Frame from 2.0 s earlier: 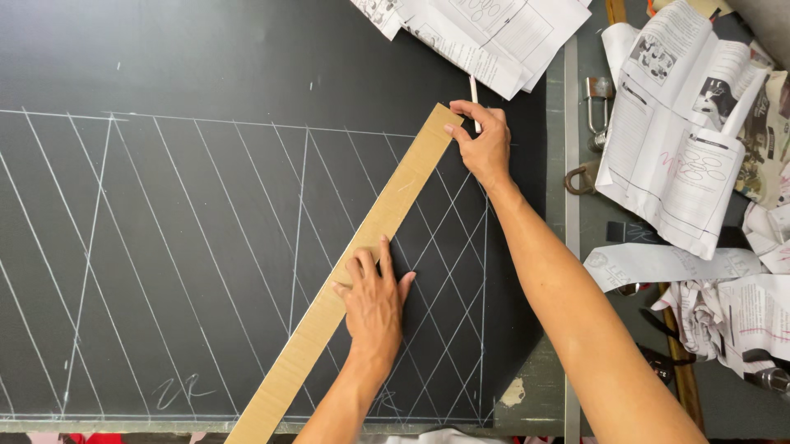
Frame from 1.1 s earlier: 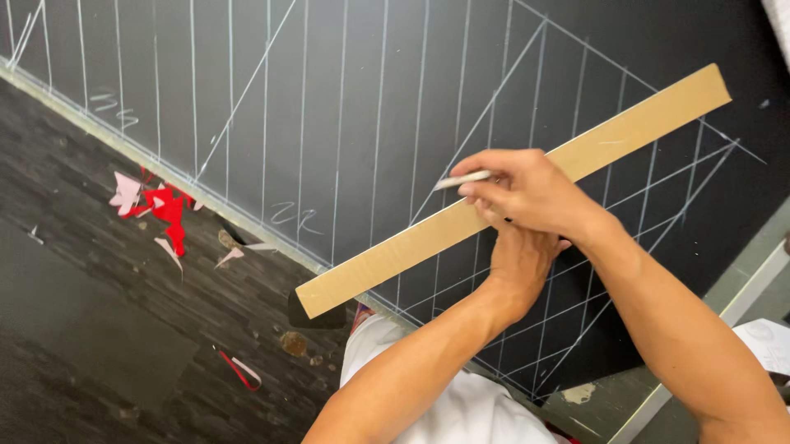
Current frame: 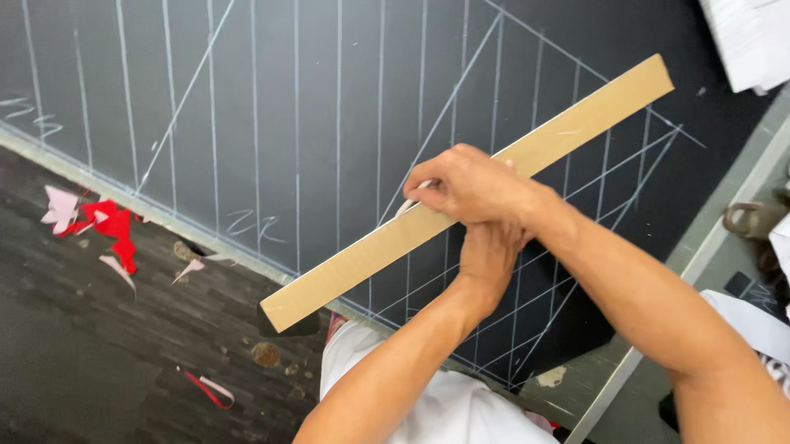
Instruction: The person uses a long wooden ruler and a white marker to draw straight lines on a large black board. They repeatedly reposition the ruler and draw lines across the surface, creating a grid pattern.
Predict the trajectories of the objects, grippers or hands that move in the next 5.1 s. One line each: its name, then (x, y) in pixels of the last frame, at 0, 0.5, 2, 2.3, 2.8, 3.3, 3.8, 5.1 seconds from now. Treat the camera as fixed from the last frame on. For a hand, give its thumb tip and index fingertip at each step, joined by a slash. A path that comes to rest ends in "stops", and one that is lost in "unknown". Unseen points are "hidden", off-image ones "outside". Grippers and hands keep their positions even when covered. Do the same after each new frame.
long wooden ruler: (469, 194) (476, 206) (532, 195) (543, 189) (545, 190) (551, 187) (552, 191) (562, 185)
white marker: (415, 199) (642, 90) (696, 92) (702, 89) (697, 89) (709, 73) (721, 69) (723, 69)
left hand: (510, 241)/(520, 194) (532, 247)/(523, 194) (514, 231)/(518, 209) (519, 235)/(522, 213) (519, 236)/(525, 215) (527, 232)/(537, 211) (531, 233)/(543, 209) (535, 231)/(544, 208)
right hand: (419, 196)/(411, 191) (648, 83)/(645, 79) (685, 134)/(688, 109) (687, 131)/(690, 106) (684, 126)/(686, 101) (691, 118)/(697, 91) (701, 119)/(706, 87) (705, 116)/(710, 88)

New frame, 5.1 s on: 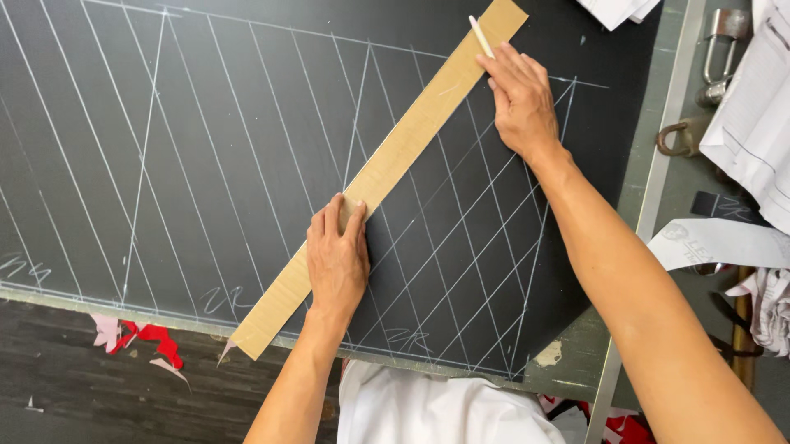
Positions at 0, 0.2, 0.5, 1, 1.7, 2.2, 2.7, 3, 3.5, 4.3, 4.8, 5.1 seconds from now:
long wooden ruler: (377, 179) (379, 177) (368, 186) (356, 189) (370, 180) (369, 185) (369, 192) (351, 200) (351, 190) (362, 172) stops
white marker: (481, 38) (481, 37) (477, 38) (475, 35) (328, 164) (328, 167) (442, 58) (378, 122) (471, 44) (469, 51) stops
left hand: (358, 226)/(359, 203) (360, 228)/(361, 206) (399, 198)/(378, 193) (440, 190)/(390, 160) (438, 198)/(399, 170) (442, 198)/(402, 177) (445, 204)/(400, 159) (437, 201)/(392, 153) (341, 228)/(327, 204) (338, 215)/(330, 196) stops
right hand: (493, 81)/(481, 57) (493, 81)/(480, 56) (492, 81)/(477, 56) (486, 82)/(474, 54) (326, 156)/(332, 159) (323, 163)/(332, 161) (435, 49)/(447, 46) (379, 116)/(383, 113) (458, 99)/(454, 69) (467, 91)/(454, 70) (465, 89)/(452, 70) (461, 88)/(449, 68)

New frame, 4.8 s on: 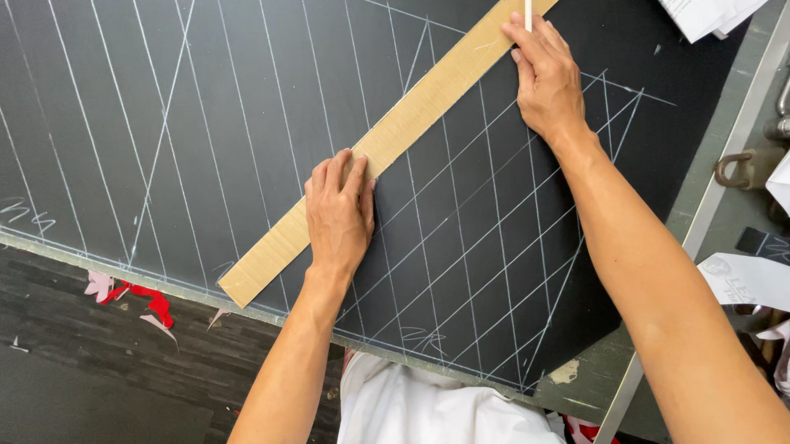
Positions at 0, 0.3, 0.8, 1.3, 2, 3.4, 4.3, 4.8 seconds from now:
long wooden ruler: (395, 133) (394, 132) (387, 129) (381, 135) (373, 136) (384, 134) (370, 141) (383, 123)
white marker: (528, 9) (524, 8) outside outside (460, 17) (424, 23) (618, 234) (607, 224)
left hand: (369, 180)/(361, 157) (365, 178)/(360, 154) (362, 181)/(372, 149) (413, 157)/(402, 105) (439, 161)/(403, 119) (448, 171)/(413, 123) (423, 146)/(411, 105) (422, 135)/(422, 96)
right hand: (517, 52)/(507, 28) (513, 50)/(504, 25) (508, 45)/(499, 17) (509, 39)/outside (468, 12)/(454, 10) (416, 27)/(435, 24) (569, 241)/(591, 217) (564, 239)/(580, 219)

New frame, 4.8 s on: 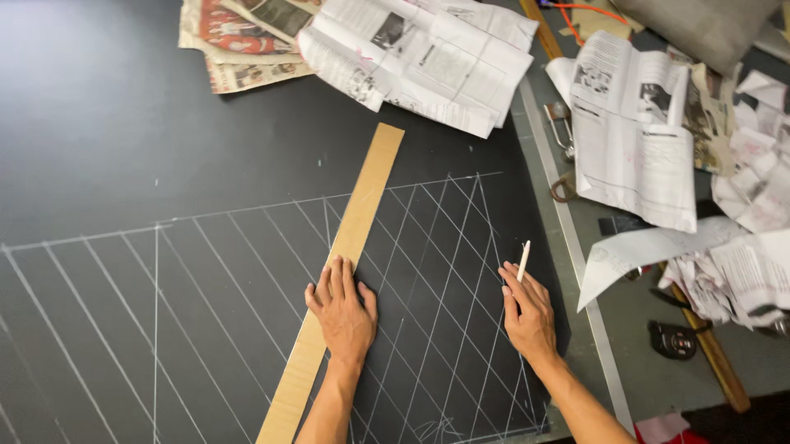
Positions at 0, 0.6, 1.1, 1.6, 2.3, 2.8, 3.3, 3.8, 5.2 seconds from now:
long wooden ruler: (330, 294) (333, 296) (337, 285) (328, 296) (325, 306) (267, 384) (260, 411) (278, 401) (272, 395)
white marker: (523, 263) (527, 261) (528, 264) (521, 259) (524, 263) (526, 279) (297, 341) (308, 310) (309, 305)
left hand: (361, 284)/(346, 260) (362, 284)/(348, 259) (362, 286)/(348, 262) (358, 284)/(347, 259) (342, 302)/(340, 271) (277, 406)/(261, 379) outside/(246, 443) outside/(269, 432) outside/(257, 422)
right hand: (507, 291)/(505, 271) (512, 284)/(507, 265) (516, 288)/(509, 269) (514, 291)/(505, 272) (518, 292)/(508, 273) (511, 296)/(505, 278) (310, 371)/(291, 357) (319, 346)/(304, 327) (318, 339)/(306, 320)

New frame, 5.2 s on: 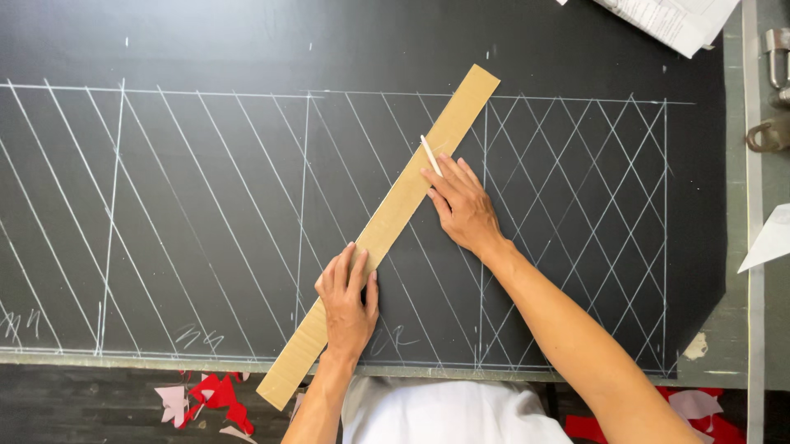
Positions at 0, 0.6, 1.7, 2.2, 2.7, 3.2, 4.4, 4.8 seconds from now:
long wooden ruler: (380, 233) (379, 234) (435, 233) (441, 241) (446, 230) (455, 223) stops
white marker: (431, 155) (432, 154) (423, 328) (425, 336) (431, 328) stops
left hand: (373, 277)/(364, 253) (360, 297)/(350, 273) (463, 216)/(471, 173) (474, 193)/(487, 163) (469, 180)/(478, 153) (475, 193)/(487, 162) stops
right hand: (432, 192)/(424, 171) (433, 188)/(426, 166) (385, 359)/(407, 334) (376, 364)/(412, 336) (376, 360)/(421, 330) stops

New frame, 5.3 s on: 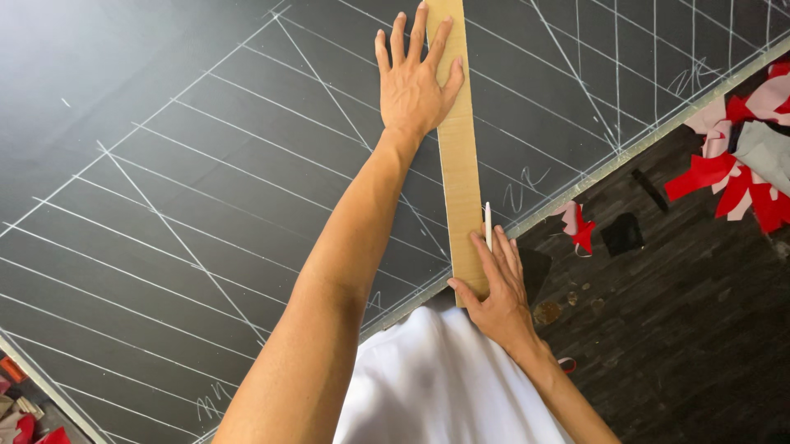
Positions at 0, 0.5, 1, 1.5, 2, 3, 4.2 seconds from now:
long wooden ruler: (456, 118) (458, 121) (463, 102) (459, 95) stops
left hand: (456, 61)/(447, 18) (459, 62)/(449, 18) (469, 59)/(459, 15) stops

